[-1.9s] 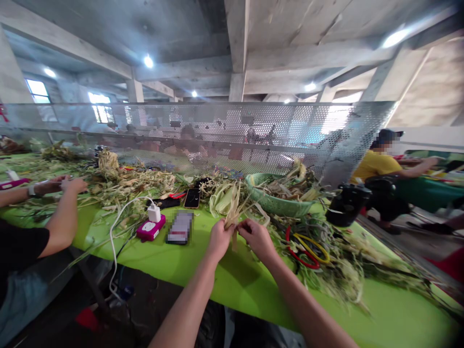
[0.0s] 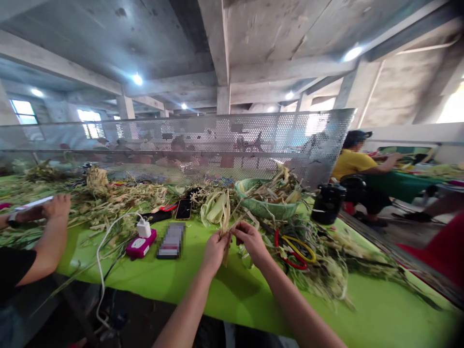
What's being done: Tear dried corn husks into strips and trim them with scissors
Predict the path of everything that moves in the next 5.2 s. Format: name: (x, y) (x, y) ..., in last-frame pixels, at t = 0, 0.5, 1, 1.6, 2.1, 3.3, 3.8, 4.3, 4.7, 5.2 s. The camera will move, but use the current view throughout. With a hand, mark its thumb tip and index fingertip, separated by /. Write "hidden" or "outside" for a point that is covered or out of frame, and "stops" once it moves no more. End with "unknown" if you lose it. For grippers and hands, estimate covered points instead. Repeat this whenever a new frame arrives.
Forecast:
bundle of dried corn husk strips: (225, 226) (231, 225) (229, 225) (225, 226) (231, 225) (219, 225) (232, 226) (237, 228) (223, 226) (229, 225)
left hand: (230, 232)/(231, 238) (236, 236)/(239, 243) (234, 236)/(235, 243) (231, 233)/(231, 241) (236, 237)/(236, 244) (227, 229)/(231, 234) (237, 237)/(238, 241) (241, 240)/(241, 246) (229, 234)/(230, 241) (234, 235)/(233, 240)
right hand: (231, 229)/(235, 233) (237, 223)/(239, 230) (239, 223)/(241, 223) (234, 226)/(236, 226) (236, 226)/(242, 230) (228, 229)/(231, 233) (238, 225)/(244, 235) unknown

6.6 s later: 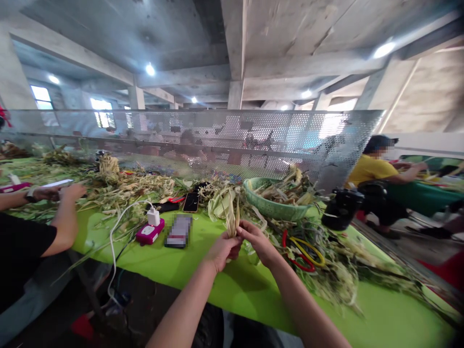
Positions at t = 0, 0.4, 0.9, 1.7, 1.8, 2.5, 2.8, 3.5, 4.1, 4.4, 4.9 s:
bundle of dried corn husk strips: (233, 218) (252, 223) (239, 221) (225, 215) (219, 214) (212, 215) (214, 215) (213, 215) (214, 214) (209, 213) (235, 222)
left hand: (246, 237)/(239, 242) (244, 233)/(250, 237) (227, 221)/(236, 221) (235, 227)/(238, 228) (229, 223)/(231, 225) (219, 220)/(221, 218) (221, 220)/(222, 219) (220, 220)/(221, 219) (224, 222)/(225, 222) (219, 220)/(220, 220) (237, 230)/(240, 234)
right hand: (237, 229)/(233, 226) (248, 218)/(239, 227) (235, 226)/(230, 230) (239, 223)/(236, 216) (239, 224)/(236, 223) (231, 234)/(232, 236) (230, 235)/(230, 237) (230, 234)/(232, 239) (236, 231)/(237, 236) (240, 229)/(242, 237) (239, 225)/(239, 225)

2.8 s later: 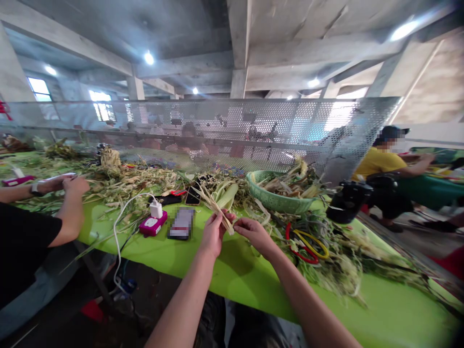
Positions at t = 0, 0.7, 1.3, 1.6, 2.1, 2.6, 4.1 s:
bundle of dried corn husk strips: (217, 208) (216, 207) (217, 206) (212, 205) (239, 215) (243, 216) (246, 223)
left hand: (224, 212)/(225, 211) (224, 213)/(224, 211) (227, 214)/(228, 215) (223, 212)/(223, 213) (241, 222)/(244, 227) (244, 225)/(248, 229) (242, 226)/(242, 234)
right hand: (233, 227)/(233, 230) (234, 227)/(235, 231) (240, 223)/(241, 228) (244, 221)/(246, 229) (243, 217)/(242, 218) (245, 216)/(246, 218) (255, 210)/(251, 213)

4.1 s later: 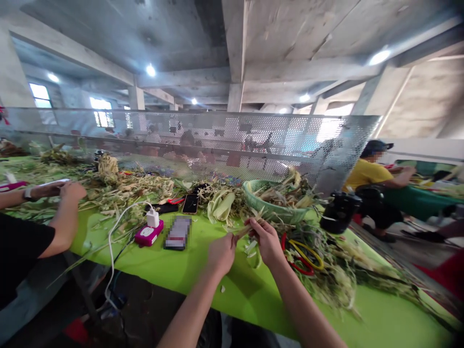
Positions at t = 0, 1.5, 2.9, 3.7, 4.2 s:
bundle of dried corn husk strips: (242, 233) (234, 207) (204, 228) (229, 198) (225, 203)
left hand: (238, 235)/(238, 244) (237, 209)/(242, 217) (208, 231)/(205, 243) (227, 202)/(229, 209) (227, 205)/(229, 214)
right hand: (250, 219)/(247, 223) (236, 229)/(232, 236) (211, 265)/(220, 264) (256, 230)/(255, 232) (254, 223)/(255, 226)

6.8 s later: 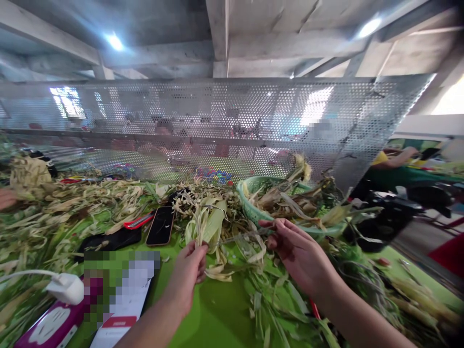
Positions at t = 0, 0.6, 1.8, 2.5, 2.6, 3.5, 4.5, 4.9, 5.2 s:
bundle of dried corn husk strips: (199, 234) (204, 237) (200, 235) (205, 236) (206, 236) (209, 241) (229, 247) (218, 236) (235, 244)
thin tying string: (262, 232) (252, 250) (279, 235) hidden hidden (240, 258) (235, 257) stops
left hand: (210, 245)/(204, 250) (219, 247)/(217, 246) (212, 247)/(206, 249) (215, 244)/(211, 249) (216, 244)/(211, 249) (223, 249)/(218, 255) (227, 251)/(233, 270) (219, 242)/(223, 255) (232, 251)/(233, 268)
right hand: (278, 222)/(277, 228) (265, 231)/(265, 241) (290, 217)/(291, 221) (312, 209)/(311, 211) (279, 225)/(272, 225) (249, 255)/(251, 261) (241, 261)/(239, 266) stops

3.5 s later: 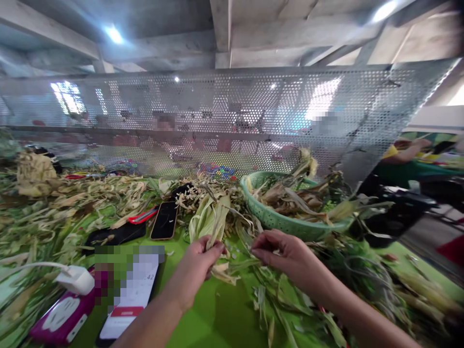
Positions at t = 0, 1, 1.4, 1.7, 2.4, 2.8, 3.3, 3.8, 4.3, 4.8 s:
bundle of dried corn husk strips: (214, 236) (234, 242) (223, 231) (240, 239) (276, 305) (232, 232) (238, 250) (265, 273) (232, 243) (265, 293)
thin tying string: (245, 253) (240, 252) (238, 252) (239, 253) (240, 254) (241, 255) (232, 271) (229, 270) stops
left hand: (228, 244)/(223, 250) (232, 246)/(238, 265) (224, 237)/(228, 250) (237, 246)/(238, 263) (241, 293)/(244, 311) (222, 239)/(227, 254) (215, 252)/(222, 261) (244, 270)/(250, 284) (221, 243)/(223, 257) (241, 279)/(243, 292)
right hand: (254, 250)/(257, 256) (246, 256)/(244, 261) (249, 252)/(246, 257) (247, 253)/(246, 258) (281, 262)/(282, 269) (253, 254)/(251, 263) (255, 282)/(252, 295) (255, 249)/(255, 258) (249, 274)/(239, 280) (262, 259)/(253, 262)

